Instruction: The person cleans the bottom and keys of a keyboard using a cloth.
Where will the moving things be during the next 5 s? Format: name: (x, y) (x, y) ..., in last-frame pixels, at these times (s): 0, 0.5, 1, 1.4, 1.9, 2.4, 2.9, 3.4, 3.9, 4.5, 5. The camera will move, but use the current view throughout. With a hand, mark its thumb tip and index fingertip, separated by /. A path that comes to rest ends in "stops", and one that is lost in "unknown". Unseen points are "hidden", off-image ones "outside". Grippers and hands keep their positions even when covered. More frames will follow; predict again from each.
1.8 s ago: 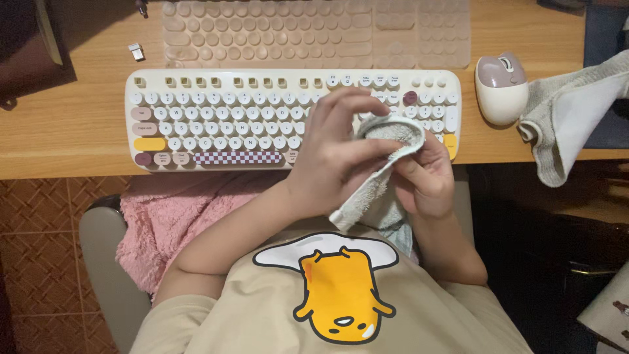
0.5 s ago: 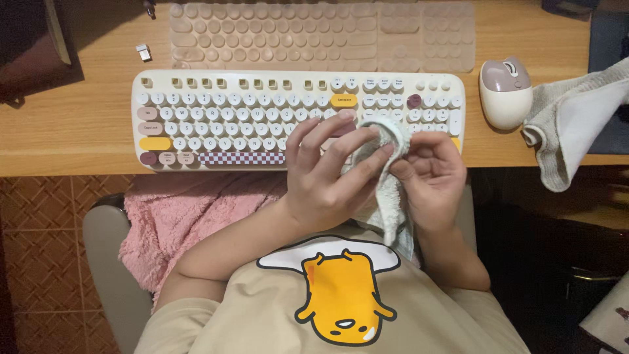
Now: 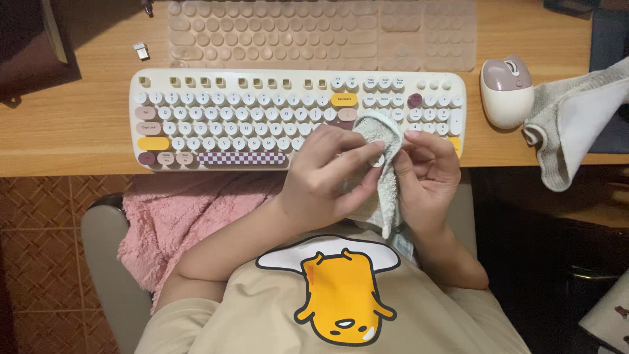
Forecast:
light green terry towel: (378, 177) (370, 178) (360, 178) (361, 178) (360, 180) stops
round white keycap: (377, 159) (342, 166) hidden hidden hidden hidden hidden hidden hidden hidden hidden
left hand: (374, 168)/(380, 144) (348, 163)/(357, 145) (321, 81)/(328, 64) (319, 82)/(326, 68) (321, 78)/(325, 66) (321, 78)/(323, 67) (311, 87)/(324, 83) (315, 84)/(320, 82) (319, 81)/(320, 78) (314, 85)/(323, 82) (326, 82)/(324, 80)
right hand: (397, 155)/(408, 138) (393, 154)/(398, 136) (391, 157)/(395, 140) (393, 156)/(396, 139) (393, 161)/(395, 143) (392, 161)/(393, 143) (391, 163)/(391, 145) (390, 162)/(391, 144) (391, 164)/(390, 146) (394, 166)/(393, 149) (387, 168)/(384, 153)

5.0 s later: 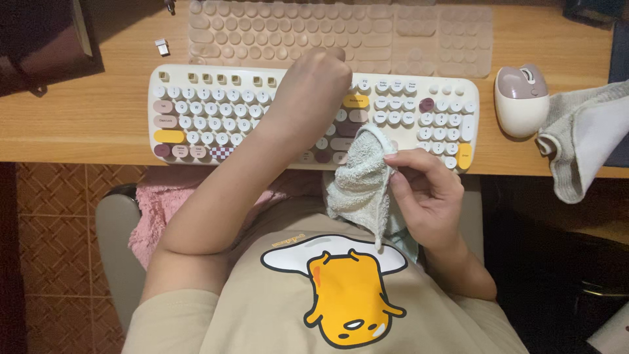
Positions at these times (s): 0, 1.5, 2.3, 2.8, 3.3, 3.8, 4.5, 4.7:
light green terry towel: (362, 185) (366, 204) (357, 217) (368, 222) (393, 239) stops
grey and white cloth: (584, 133) (584, 133) (584, 133) (584, 133) (600, 119) (584, 115) (441, 153) (448, 143)
round white keycap: hidden hidden (350, 1) (350, 1) (380, 48) (416, 103) hidden hidden
left hand: (338, 86)/(336, 84) (334, 82)/(336, 84) (329, 79)/(334, 84) (332, 41)/(335, 28) (344, 2)/(350, 2) (404, 101)/(417, 90) (431, 161)/(445, 122) (425, 168)/(439, 140)
right hand: (394, 175)/(392, 159) (391, 189)/(385, 175) (385, 192)/(379, 177) (399, 199)/(390, 184) (573, 137)/(615, 120) (586, 134)/(601, 130) (442, 155)/(461, 143) (434, 156)/(445, 142)

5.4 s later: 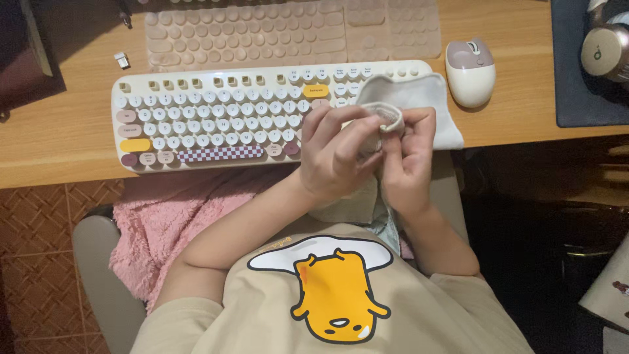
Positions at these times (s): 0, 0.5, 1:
left hand: (386, 144)/(368, 121) (389, 141)/(371, 127) (382, 128)/(384, 106)
right hand: (386, 128)/(395, 118) (403, 120)/(400, 112) (408, 116)/(409, 111)

